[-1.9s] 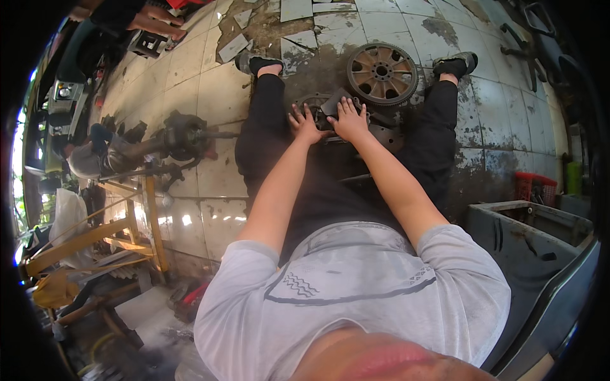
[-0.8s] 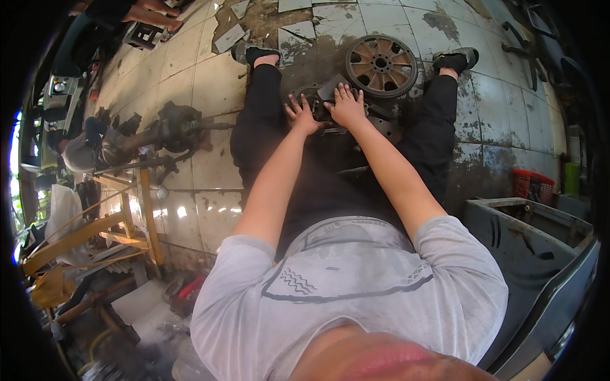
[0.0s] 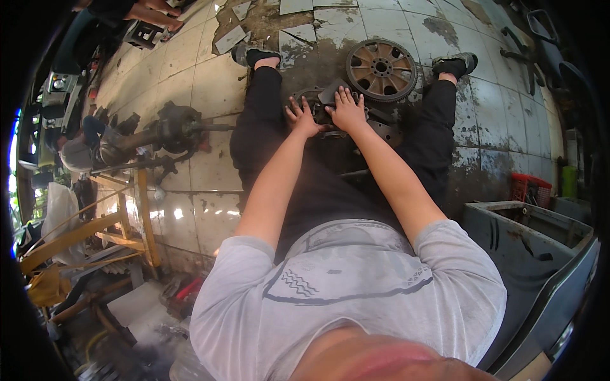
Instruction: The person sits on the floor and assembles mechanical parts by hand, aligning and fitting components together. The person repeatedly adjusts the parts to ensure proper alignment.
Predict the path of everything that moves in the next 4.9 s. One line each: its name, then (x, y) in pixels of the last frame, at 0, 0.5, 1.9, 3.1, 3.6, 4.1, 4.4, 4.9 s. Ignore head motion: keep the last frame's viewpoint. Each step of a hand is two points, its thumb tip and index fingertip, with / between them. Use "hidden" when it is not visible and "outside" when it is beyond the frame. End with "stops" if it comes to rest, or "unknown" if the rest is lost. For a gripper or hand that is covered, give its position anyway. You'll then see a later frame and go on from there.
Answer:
dark sandpaper sheet: (333, 92) (335, 96) (356, 103) (357, 108) (355, 111) (359, 103) stops
right hand: (328, 107)/(338, 91) (339, 110)/(341, 98) (352, 115)/(355, 98) (347, 127)/(350, 106) (344, 131)/(347, 110) (346, 124)/(350, 104) (346, 125)/(351, 104) (348, 118)/(354, 99)

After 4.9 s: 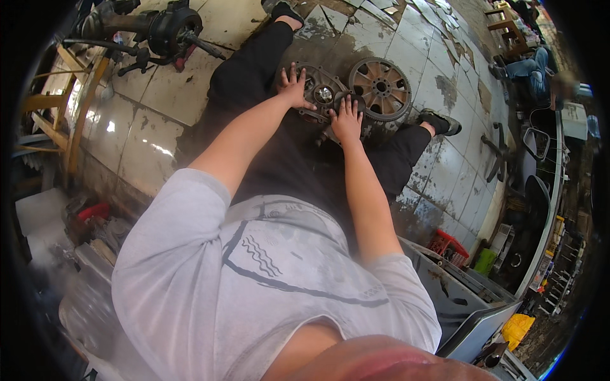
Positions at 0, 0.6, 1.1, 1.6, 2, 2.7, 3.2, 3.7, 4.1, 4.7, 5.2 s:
dark sandpaper sheet: (349, 103) (349, 104) (349, 103) (339, 104) (347, 103) (336, 105) (336, 102) (342, 102) (346, 102) stops
right hand: (329, 110)/(343, 97) (327, 113)/(340, 99) (324, 114)/(338, 99) (319, 118)/(332, 102) (324, 111)/(339, 98) (316, 117)/(327, 102) (316, 117)/(325, 102) (322, 113)/(333, 99) (323, 113)/(335, 99) (321, 113)/(332, 100) (324, 111)/(338, 98)

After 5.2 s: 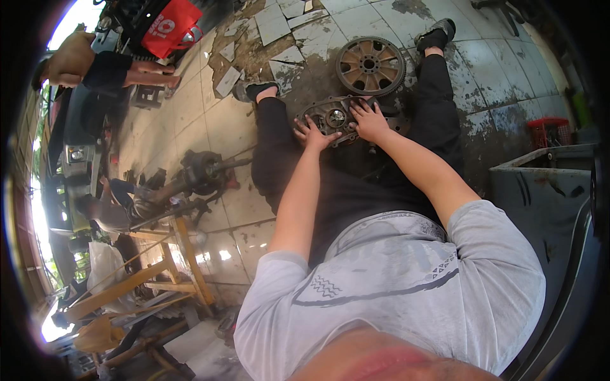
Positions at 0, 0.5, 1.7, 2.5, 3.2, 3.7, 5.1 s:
right hand: (351, 125)/(351, 106) (351, 125)/(352, 105) (357, 132)/(349, 119) (351, 127)/(352, 112) (350, 126)/(351, 107) stops

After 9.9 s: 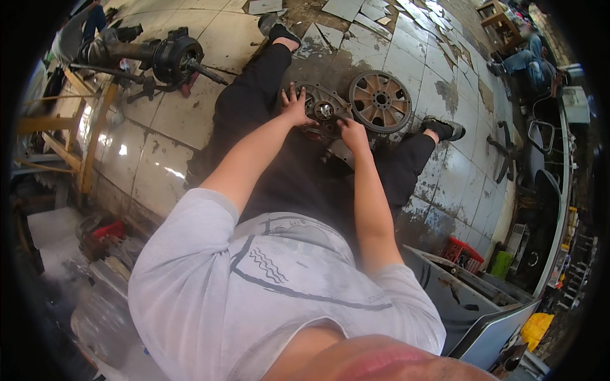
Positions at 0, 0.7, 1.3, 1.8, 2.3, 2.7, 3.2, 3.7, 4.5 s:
dark sandpaper sheet: (344, 116) (352, 120) (358, 121) (355, 120) (358, 118) (366, 116) (362, 124) (404, 129) hidden
left hand: (317, 126)/(303, 86) (316, 127)/(303, 86) (315, 127)/(302, 86) (306, 126)/(293, 88) (317, 138)/(323, 111) (310, 116)/(323, 85) (327, 88)/(342, 59) (365, 107)/(366, 88) (306, 98)/(317, 74)
right hand: (340, 122)/(342, 117) (360, 119)/(364, 116) (361, 120)/(363, 119) (355, 121)/(353, 125) (359, 117)/(359, 115) (365, 116)/(366, 114) (368, 129)/(371, 126) (403, 119)/(406, 121) (371, 107)/(376, 107)

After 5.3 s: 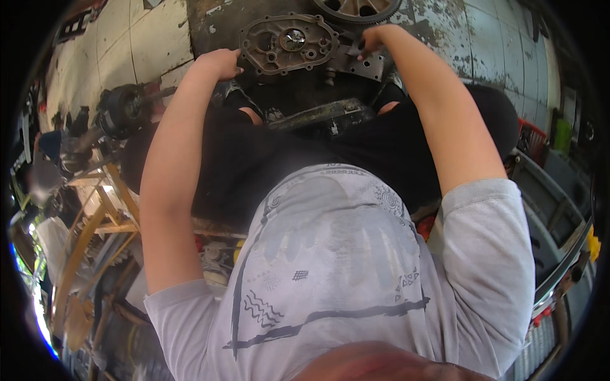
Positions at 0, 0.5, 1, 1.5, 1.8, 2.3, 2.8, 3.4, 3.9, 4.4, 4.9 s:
dark sandpaper sheet: (356, 47) (357, 34) (358, 22) (315, 45) (331, 29) (322, 61) (349, 15) (323, 54) (349, 21) (369, 4) (354, 7)
left hand: (240, 69)/(239, 49) (244, 79)/(243, 58) (255, 84)/(255, 64) (281, 86)/(283, 57) (275, 92)/(280, 69) (279, 92)/(283, 66) unknown
right hand: (359, 51)/(365, 42) (352, 44)/(357, 35) (369, 33)/(375, 22) (362, 57)/(343, 32) (365, 52)/(351, 28) (365, 63)/(347, 41) (374, 43)/(367, 18) (365, 59)/(348, 38) (377, 41)/(367, 19) (383, 32)/(378, 11) (377, 34)/(370, 13)

